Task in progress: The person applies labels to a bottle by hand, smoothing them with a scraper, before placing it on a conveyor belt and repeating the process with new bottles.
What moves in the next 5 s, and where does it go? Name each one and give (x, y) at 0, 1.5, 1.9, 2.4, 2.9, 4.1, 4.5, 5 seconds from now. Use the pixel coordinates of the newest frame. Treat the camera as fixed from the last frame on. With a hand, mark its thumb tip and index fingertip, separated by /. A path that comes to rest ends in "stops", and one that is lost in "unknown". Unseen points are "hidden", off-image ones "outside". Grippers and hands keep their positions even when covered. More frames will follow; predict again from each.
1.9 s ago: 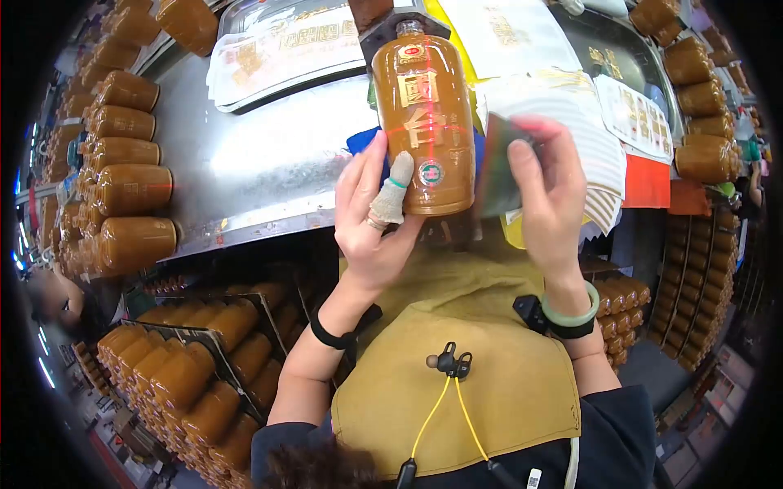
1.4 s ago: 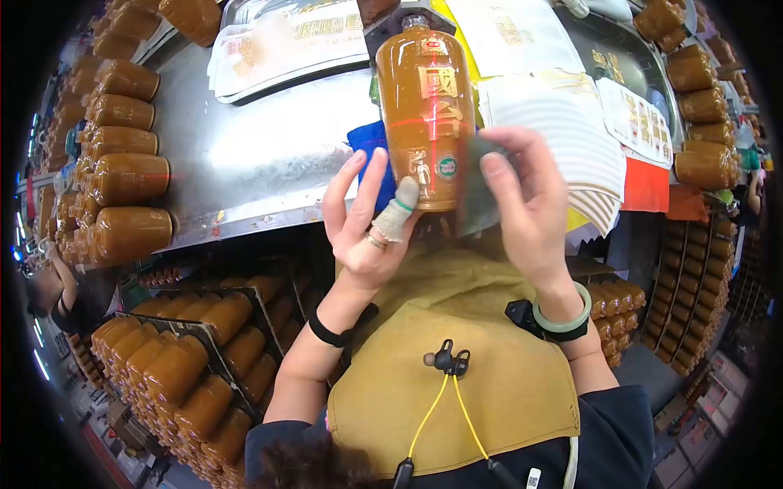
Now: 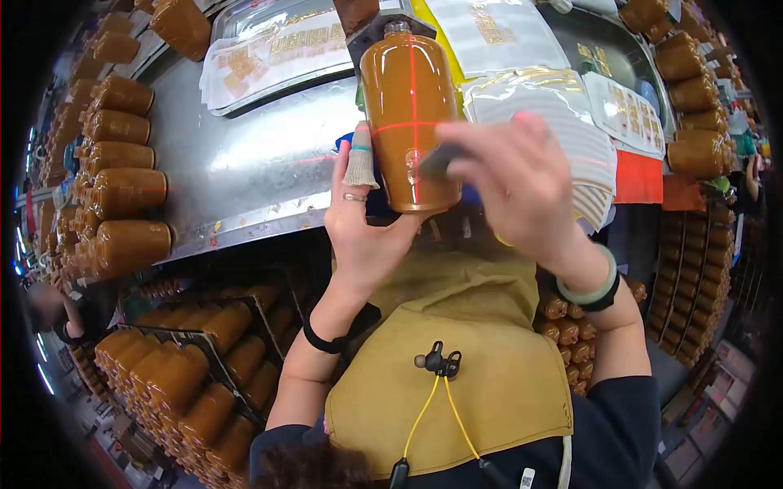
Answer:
dark green scraper: (440, 160) (403, 244) (504, 60) (420, 246) (452, 107) (438, 133) (467, 102) (407, 229)
left hand: (428, 199)/(378, 138) (410, 206)/(363, 143) (422, 192)/(438, 159) (402, 208)/(376, 183) (413, 202)/(360, 145) (399, 194)/(365, 132) (420, 206)/(371, 137) (414, 191)/(363, 136)
right hand: (464, 164)/(453, 137) (437, 251)/(416, 258) (505, 63)/(514, 44) (450, 245)/(427, 245) (467, 118)/(466, 96) (454, 131)/(445, 113) (475, 112)/(466, 96) (446, 220)/(425, 218)

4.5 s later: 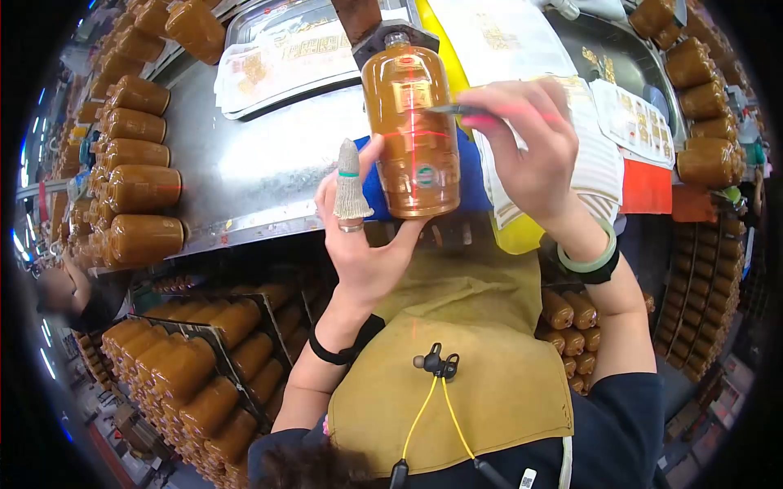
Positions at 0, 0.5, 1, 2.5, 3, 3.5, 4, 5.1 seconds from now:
dark green scraper: (462, 111) (403, 234) (455, 73) (524, 176) (415, 175) (380, 196) (600, 91) hidden
left hand: (421, 212)/(371, 144) (416, 197)/(366, 143) (421, 207)/(365, 145) (435, 188)/(427, 154) (430, 194)/(352, 138) (415, 204)/(359, 141) (432, 194)/(381, 122) (382, 164)/(354, 112)
right hand: (471, 120)/(462, 105) (442, 226)/(420, 223) (460, 83)/(456, 62) (538, 162)/(536, 142) (458, 193)/(432, 176) (417, 203)/(408, 190) (561, 79)/(587, 84) (544, 73)/(524, 55)

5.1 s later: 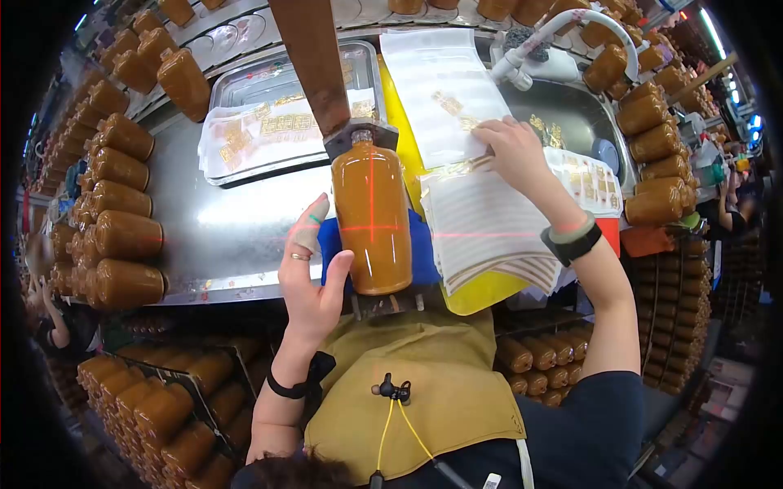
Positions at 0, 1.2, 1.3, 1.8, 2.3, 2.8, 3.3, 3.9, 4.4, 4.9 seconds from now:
dark green scraper: hidden (448, 212) (432, 205) (434, 177) (419, 175) (427, 202) (422, 200) (421, 199) (423, 198) (449, 206)
small square gold label: (471, 125) (392, 223) (380, 209) (376, 197) (368, 197) (370, 195) (372, 196) (370, 196) (371, 196) (384, 193)
left hand: (347, 251)/(325, 206) (381, 281)/(343, 223) (381, 284)/(343, 221) (380, 236)/(354, 191) (378, 233)/(352, 195) (315, 197)/(338, 180) (361, 219)/(347, 182) (357, 205)/(341, 173) (340, 189)/(343, 172) (385, 284)/(328, 212)
right hand: (492, 150)/(476, 135) (402, 221)/(406, 218) (387, 207)/(390, 207) (389, 180)/(401, 159) (367, 181)/(394, 166) (382, 173)/(400, 174) (370, 190)/(394, 174) (373, 182)/(393, 172) (382, 182)/(396, 172) (422, 167)/(419, 169)

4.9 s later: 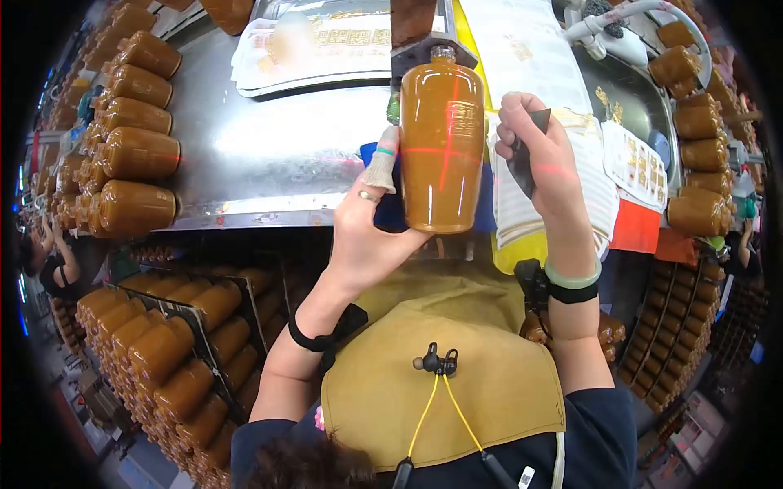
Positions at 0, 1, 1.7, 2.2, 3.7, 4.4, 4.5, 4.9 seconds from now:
dark green scraper: (527, 150) (540, 166) (507, 154) (485, 200) (509, 98) (429, 241) (463, 171) (406, 241)
small square gold label: (461, 120) (435, 118) (443, 119) (449, 120) stops
left hand: (443, 224)/(391, 130) (419, 222)/(406, 159) (431, 127)/(417, 104) (440, 143)/(417, 101) (448, 165)/(414, 111) (436, 115)/(406, 74) (433, 114)/(403, 75) (387, 106)/(399, 86)
right hand: (507, 101)/(499, 104) (523, 112)/(511, 117) (453, 144)/(475, 124) (483, 183)/(486, 154) (516, 102)/(504, 69) (485, 233)/(456, 234) (504, 179)/(479, 167) (450, 231)/(427, 221)

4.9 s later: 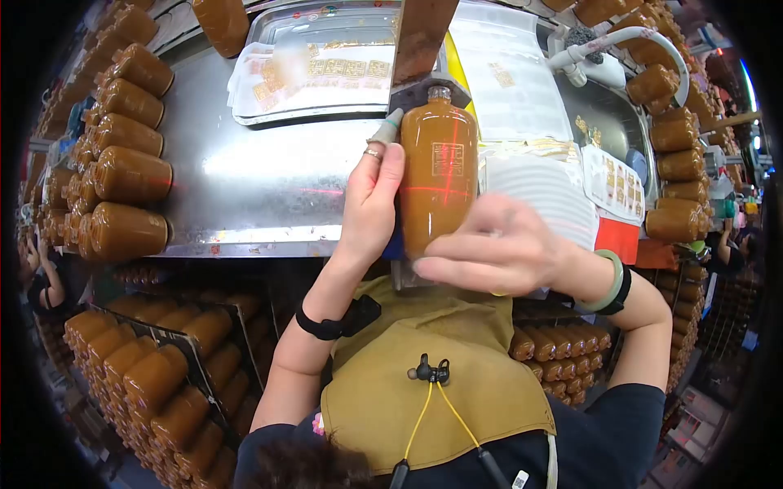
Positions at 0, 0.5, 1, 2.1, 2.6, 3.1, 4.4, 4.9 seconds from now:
brown glazed bottle: (438, 176) (438, 178) (443, 181) (441, 180) (442, 181) (461, 196) (445, 181) (448, 182)
dark green scraper: (414, 274) (424, 190) (434, 104) (552, 153) (553, 164) (550, 171) (508, 199) (501, 205)
small square gold label: (448, 160) (446, 161) (448, 159) (435, 157) (426, 157) (487, 172) (458, 160) (459, 160)
left hand: (391, 144)/(397, 122) (326, 161)/(383, 146) (319, 167)/(389, 147) (420, 155)/(414, 126) (386, 130)/(417, 133) (344, 135)/(430, 176) (454, 198)/(424, 140) (389, 150)/(420, 156)
right hand: (453, 263)/(433, 255) (463, 246)/(448, 248) (444, 126)/(429, 108) (564, 142)/(569, 125) (567, 151)/(572, 133) (565, 157)/(566, 141) (469, 193)/(480, 188) (465, 198)/(479, 181)

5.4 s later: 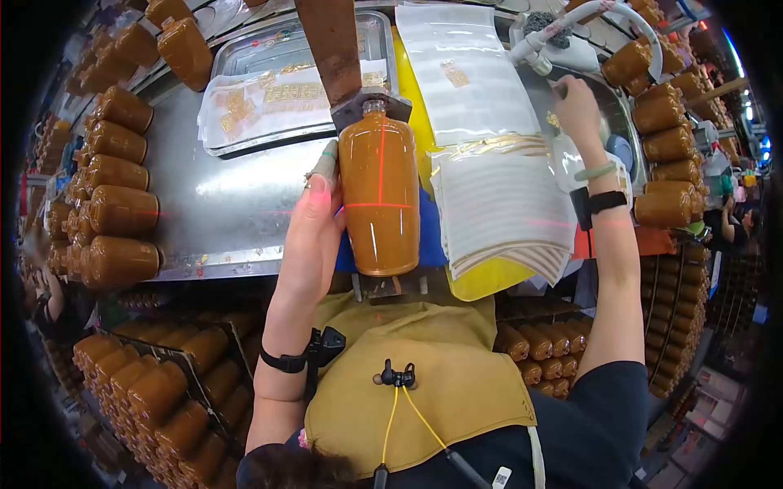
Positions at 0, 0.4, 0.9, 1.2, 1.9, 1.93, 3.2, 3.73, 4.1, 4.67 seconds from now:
dark green scraper: (560, 89) (552, 75) (405, 234) (432, 148) (432, 151) (432, 152) (433, 154) (433, 154) (435, 153) (440, 156)
left hand: (316, 173)/(352, 143) (312, 171)/(346, 147) (334, 178)/(354, 156) (387, 212)/(359, 156) (385, 204)/(359, 155) (386, 206)/(359, 156) (387, 210)/(360, 165) (391, 211)/(363, 177) (390, 211)/(365, 179) (371, 199)/(358, 167)
right hand: (560, 91)/(559, 84) (532, 71)/(540, 72) (380, 232)/(386, 211) (384, 155)/(414, 140) (377, 161)/(406, 144) (377, 163)/(406, 145) (379, 164)/(405, 148) (379, 165)/(404, 145) (378, 167)/(404, 145) (391, 168)/(411, 146)

